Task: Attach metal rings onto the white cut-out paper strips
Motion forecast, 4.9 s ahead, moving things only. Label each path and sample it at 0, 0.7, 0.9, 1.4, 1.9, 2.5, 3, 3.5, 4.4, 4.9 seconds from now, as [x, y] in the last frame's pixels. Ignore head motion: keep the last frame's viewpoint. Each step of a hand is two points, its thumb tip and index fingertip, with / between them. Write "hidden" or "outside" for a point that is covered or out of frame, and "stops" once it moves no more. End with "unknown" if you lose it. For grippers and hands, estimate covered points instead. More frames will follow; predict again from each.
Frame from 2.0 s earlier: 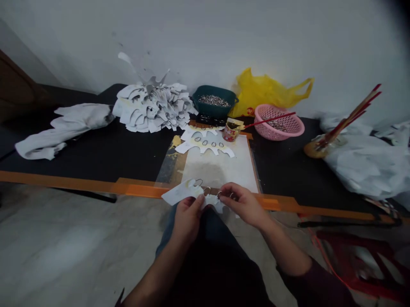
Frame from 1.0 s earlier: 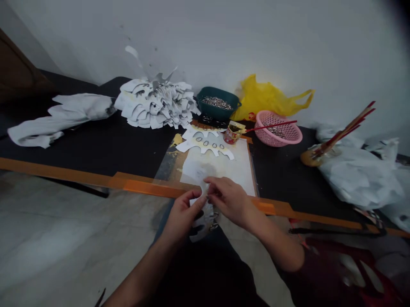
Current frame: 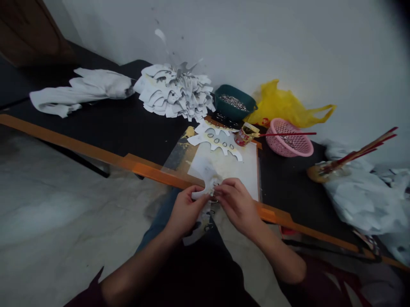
white cut-out strip with rings: [206, 191] [207, 199] [211, 188] [207, 194] [211, 190] [215, 194] [212, 184] [206, 183] [224, 203] [220, 215]
left hand: [213, 195]/[210, 195] [211, 189]/[209, 199] [213, 195]/[212, 200] [212, 207]/[209, 208] [212, 203]/[207, 205] [216, 207]/[209, 204] [216, 188]/[210, 183] [220, 190]/[215, 180] [229, 187]/[220, 174] [225, 195]/[224, 188]
right hand: [220, 197]/[214, 190] [215, 199]/[209, 201] [218, 202]/[213, 204] [215, 202]/[212, 202] [214, 199]/[218, 175] [218, 203]/[214, 188] [223, 193]/[222, 180] [225, 192]/[225, 178] [236, 188]/[235, 177] [228, 192]/[224, 176]

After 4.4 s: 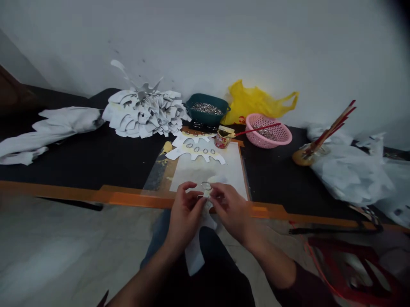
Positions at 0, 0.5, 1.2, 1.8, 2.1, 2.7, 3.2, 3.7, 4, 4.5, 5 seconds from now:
white cut-out strip with rings: [205, 217] [204, 230] [204, 239] [201, 236] [199, 237] [201, 234] [201, 234] [200, 240] [199, 238] [201, 237] [199, 229]
left hand: [207, 199]/[197, 186] [206, 207]/[206, 200] [203, 208]/[204, 203] [200, 207]/[200, 200] [202, 208]/[200, 202] [198, 208]/[200, 202] [200, 208]/[199, 202] [201, 209]/[194, 205] [200, 209]/[193, 198] [204, 209]/[192, 206] [202, 210]/[191, 206]
right hand: [215, 198]/[211, 187] [211, 203]/[202, 187] [209, 208]/[205, 201] [206, 207]/[198, 197] [205, 207]/[200, 193] [205, 204]/[205, 189] [204, 205]/[204, 205] [206, 207]/[203, 209] [205, 208]/[202, 210] [209, 205]/[210, 206] [206, 205]/[210, 192]

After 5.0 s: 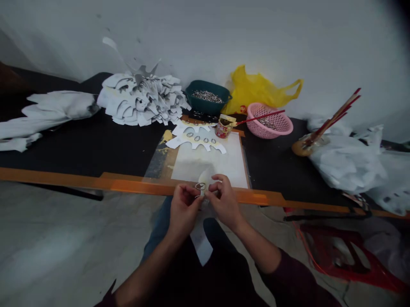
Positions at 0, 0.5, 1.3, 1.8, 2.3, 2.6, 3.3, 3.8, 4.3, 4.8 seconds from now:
white cut-out strip with rings: [201, 213] [205, 211] [209, 192] [214, 189] [214, 199] [192, 175] [192, 180] [189, 186] stops
oval metal ring: hidden hidden hidden hidden [219, 187] [209, 179] [210, 186] [206, 193] [203, 203] [202, 202]
left hand: [205, 195]/[194, 192] [204, 197]/[190, 190] [205, 190]/[193, 185] [213, 192]/[202, 182] [208, 203]/[218, 196] [195, 173]/[201, 161] [203, 209]/[205, 207] [203, 201]/[203, 196] [196, 206]/[186, 196] [199, 211]/[189, 195]
right hand: [208, 191]/[212, 178] [207, 192]/[206, 181] [210, 196]/[211, 175] [213, 187]/[214, 176] [221, 185]/[212, 177] [210, 175]/[211, 177] [210, 181]/[212, 184] [207, 190]/[207, 195] [204, 198]/[205, 200] [205, 199]/[205, 200]

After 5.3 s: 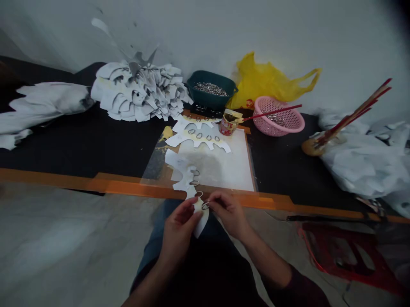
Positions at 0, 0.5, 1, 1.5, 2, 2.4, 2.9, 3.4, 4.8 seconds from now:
white cut-out strip with rings: [188, 185] [189, 184] [189, 183] [187, 186] [187, 186] [185, 187] [187, 190] [186, 194] [190, 190]
oval metal ring: [206, 206] [211, 201] [206, 204] [204, 205] [204, 205] [203, 205] [204, 206] hidden [209, 196]
left hand: [202, 212]/[196, 198] [203, 210]/[198, 196] [203, 212]/[198, 197] [200, 213]/[195, 198] [202, 213]/[198, 200] [200, 213]/[198, 201] [193, 212]/[191, 203] [203, 211]/[200, 200] [207, 201]/[196, 187]
right hand: [208, 203]/[208, 205] [215, 194]/[216, 196] [209, 199]/[208, 202] [208, 200]/[207, 203] [208, 201]/[205, 203] [207, 202]/[204, 203] [207, 202]/[205, 203] [206, 207]/[202, 207] [214, 200]/[208, 198]

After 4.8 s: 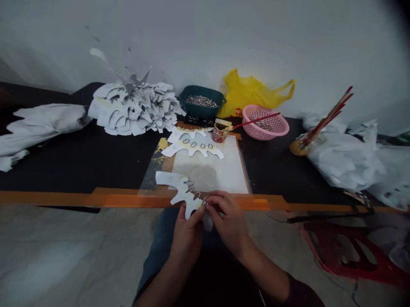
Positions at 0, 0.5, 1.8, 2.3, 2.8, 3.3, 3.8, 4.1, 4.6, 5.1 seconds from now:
white cut-out strip with rings: [187, 197] [202, 186] [215, 188] [215, 189] [222, 192] [216, 192] [219, 197] [220, 198] [221, 198] [222, 201]
oval metal ring: [206, 201] [223, 186] [221, 173] [219, 173] [227, 177] [219, 178] [222, 181] stops
left hand: [204, 206]/[193, 194] [210, 211]/[199, 194] [225, 171]/[222, 176] [225, 176]/[220, 178] [228, 181]/[226, 180] [223, 179]/[217, 179] [224, 182]/[220, 182] [225, 182]/[220, 182] [224, 181]/[219, 182] [224, 185]/[221, 187]
right hand: [210, 205]/[205, 203] [225, 187]/[222, 189] [226, 181]/[221, 185] [225, 181]/[221, 184] [231, 182]/[232, 173] [228, 187]/[228, 181] [231, 185]/[230, 178] [231, 188]/[231, 182] [230, 186]/[230, 180] [230, 186]/[229, 179]

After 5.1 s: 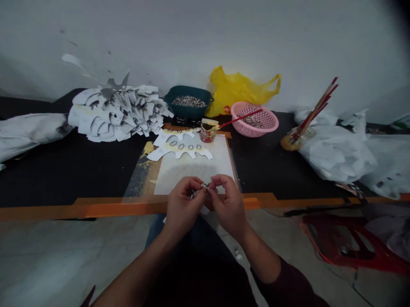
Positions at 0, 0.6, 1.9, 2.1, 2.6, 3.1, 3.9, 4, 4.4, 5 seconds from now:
white cut-out strip with rings: [203, 206] [202, 206] [196, 187] [196, 186] [193, 187] [194, 189] [193, 188] [194, 187] [193, 188] [191, 190]
oval metal ring: [205, 186] [202, 188] [209, 193] [208, 195] [207, 197] stops
left hand: [205, 189]/[202, 191] [203, 191]/[199, 193] [198, 201]/[202, 195] [201, 201]/[202, 195] [206, 204]/[204, 204] [211, 204]/[207, 204] [206, 208]/[207, 212] [206, 207]/[205, 209] [207, 204]/[201, 198] [205, 204]/[203, 205]
right hand: [212, 189]/[211, 182] [212, 188]/[210, 184] [212, 196]/[213, 197] [211, 197]/[213, 198] [212, 201]/[212, 200] [214, 205]/[213, 204] stops

